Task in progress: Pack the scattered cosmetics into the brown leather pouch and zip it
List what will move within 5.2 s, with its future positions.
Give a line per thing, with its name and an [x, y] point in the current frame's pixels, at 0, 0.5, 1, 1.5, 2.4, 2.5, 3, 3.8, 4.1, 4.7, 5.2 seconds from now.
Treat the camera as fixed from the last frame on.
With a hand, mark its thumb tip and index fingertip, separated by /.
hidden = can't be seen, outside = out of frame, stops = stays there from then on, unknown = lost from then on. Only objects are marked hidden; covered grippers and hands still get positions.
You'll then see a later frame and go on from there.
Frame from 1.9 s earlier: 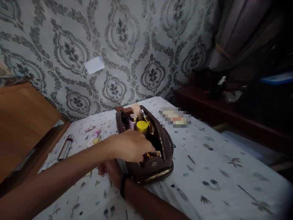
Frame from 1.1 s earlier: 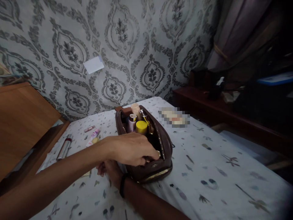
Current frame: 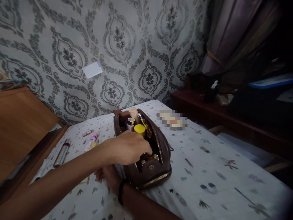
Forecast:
small pink lip gloss: [87, 133] [87, 133] [87, 133] [87, 133] [87, 133] [87, 133] [87, 133] [87, 133] [88, 133] [82, 139] [81, 155]
small perfume bottle with ornate gold cap: [139, 154] [143, 159] [141, 158] [140, 157] [136, 144] stops
left hand: [138, 152]/[142, 159] [138, 155]/[139, 158] [133, 153]/[134, 159] [134, 153]/[135, 157] unknown

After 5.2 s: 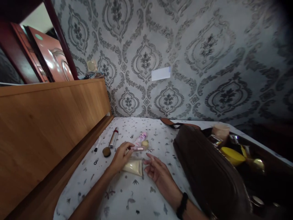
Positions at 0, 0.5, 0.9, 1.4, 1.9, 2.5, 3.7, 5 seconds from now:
small pink lip gloss: [137, 149] [135, 159] [135, 159] [135, 159] hidden hidden hidden hidden
small frosted jar with tan lid: [124, 152] [123, 151] [122, 151] [125, 148] [144, 156] [152, 156] [165, 166] [169, 173]
left hand: [133, 149]/[135, 148] [125, 150]/[129, 147] [124, 153]/[125, 148] [126, 150]/[124, 144] [147, 163]/[143, 152] [153, 162]/[147, 151] [171, 171]/[167, 163] [173, 175]/[170, 165]
right hand: [150, 157]/[147, 154] [149, 158]/[147, 154] [150, 158]/[148, 156] [151, 159]/[146, 161] [153, 161]/[145, 155] [155, 159]/[153, 154] [166, 174]/[165, 163] [166, 181]/[167, 171]

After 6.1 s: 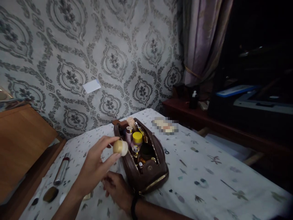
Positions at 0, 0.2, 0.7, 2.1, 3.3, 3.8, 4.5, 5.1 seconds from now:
small frosted jar with tan lid: [120, 148] [137, 148] [145, 148] hidden [142, 144] stops
white cosmetic pen with black cap: [39, 193] [39, 193] [39, 193] [39, 193] [39, 193] [39, 193] [39, 193] [40, 186]
left hand: [118, 151]/[120, 140] [137, 150]/[140, 143] [144, 150]/[145, 148] [144, 154]/[147, 156] [77, 145]/[82, 143] [87, 162]/[91, 158] [85, 161]/[83, 159] [51, 182]/[48, 182]
right hand: [102, 181]/[102, 185] [103, 182]/[102, 185] [104, 183]/[105, 188] [104, 187]/[105, 193] [102, 182]/[102, 190] [99, 184]/[101, 191] [97, 188]/[101, 190] [95, 189]/[101, 192]

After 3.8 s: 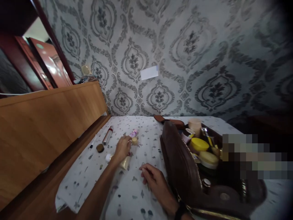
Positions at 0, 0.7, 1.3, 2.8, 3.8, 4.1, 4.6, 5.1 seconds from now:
small black jar with brown lid: [100, 148] [100, 148] [100, 148] [100, 148] [104, 151] [102, 152] [123, 151] [144, 167]
white cosmetic pen with black cap: [94, 142] [94, 142] [95, 140] hidden [112, 146] stops
clear slim bottle with maroon cap: [108, 136] [108, 136] [108, 136] [123, 122] [119, 134] stops
left hand: [129, 142]/[132, 140] [125, 139]/[123, 137] [100, 141]/[98, 140] [136, 129]/[137, 126] [99, 155]/[107, 147] [102, 157]/[104, 150] [126, 156]/[127, 146] [148, 175]/[145, 160]
right hand: [141, 167]/[140, 174] [139, 170]/[139, 173] [138, 169]/[139, 175] [141, 169]/[141, 177] [138, 170]/[138, 177] [138, 171]/[139, 178] [139, 167]/[137, 168] [149, 160]/[140, 164]

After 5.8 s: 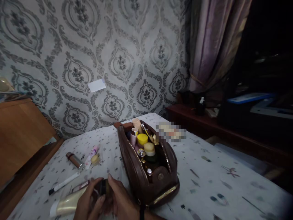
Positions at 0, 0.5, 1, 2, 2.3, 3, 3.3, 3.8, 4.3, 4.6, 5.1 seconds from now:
small black jar with brown lid: [103, 187] [102, 166] [138, 138] [143, 135] stops
peach-capped cosmetic container: [136, 125] [136, 125] [136, 125] [136, 125] [136, 125] [136, 124] [134, 126] [133, 128] [134, 128] [133, 129] [132, 130]
left hand: [100, 195]/[101, 181] [99, 172]/[98, 158] [140, 139]/[141, 130] [142, 134]/[144, 130] [129, 128]/[133, 128] [135, 130]/[137, 123] [134, 132]/[135, 125] [136, 133]/[133, 128] [134, 124]/[134, 126] [131, 125]/[132, 127] [128, 126]/[130, 128]
right hand: [109, 171]/[96, 189] [109, 166]/[97, 184] [108, 170]/[97, 187] [105, 166]/[96, 189] [105, 167]/[96, 190] [107, 167]/[97, 189] [106, 168]/[97, 190] [106, 167]/[97, 189] [106, 167]/[97, 190] [106, 167]/[97, 190] [107, 170]/[97, 190]

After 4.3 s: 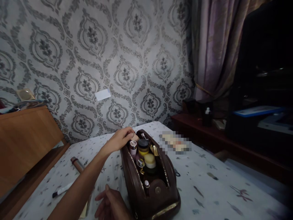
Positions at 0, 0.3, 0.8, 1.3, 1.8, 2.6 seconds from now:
left hand: [133, 134]/[134, 135] [131, 135]/[132, 136] [128, 135]/[130, 137] [132, 132]/[132, 138] [100, 148]/[103, 151] [76, 171]/[79, 170]
right hand: [106, 174]/[96, 198] [106, 175]/[96, 198] [106, 178]/[96, 197] [106, 177]/[95, 198] [106, 181]/[96, 198] [99, 186]/[94, 201]

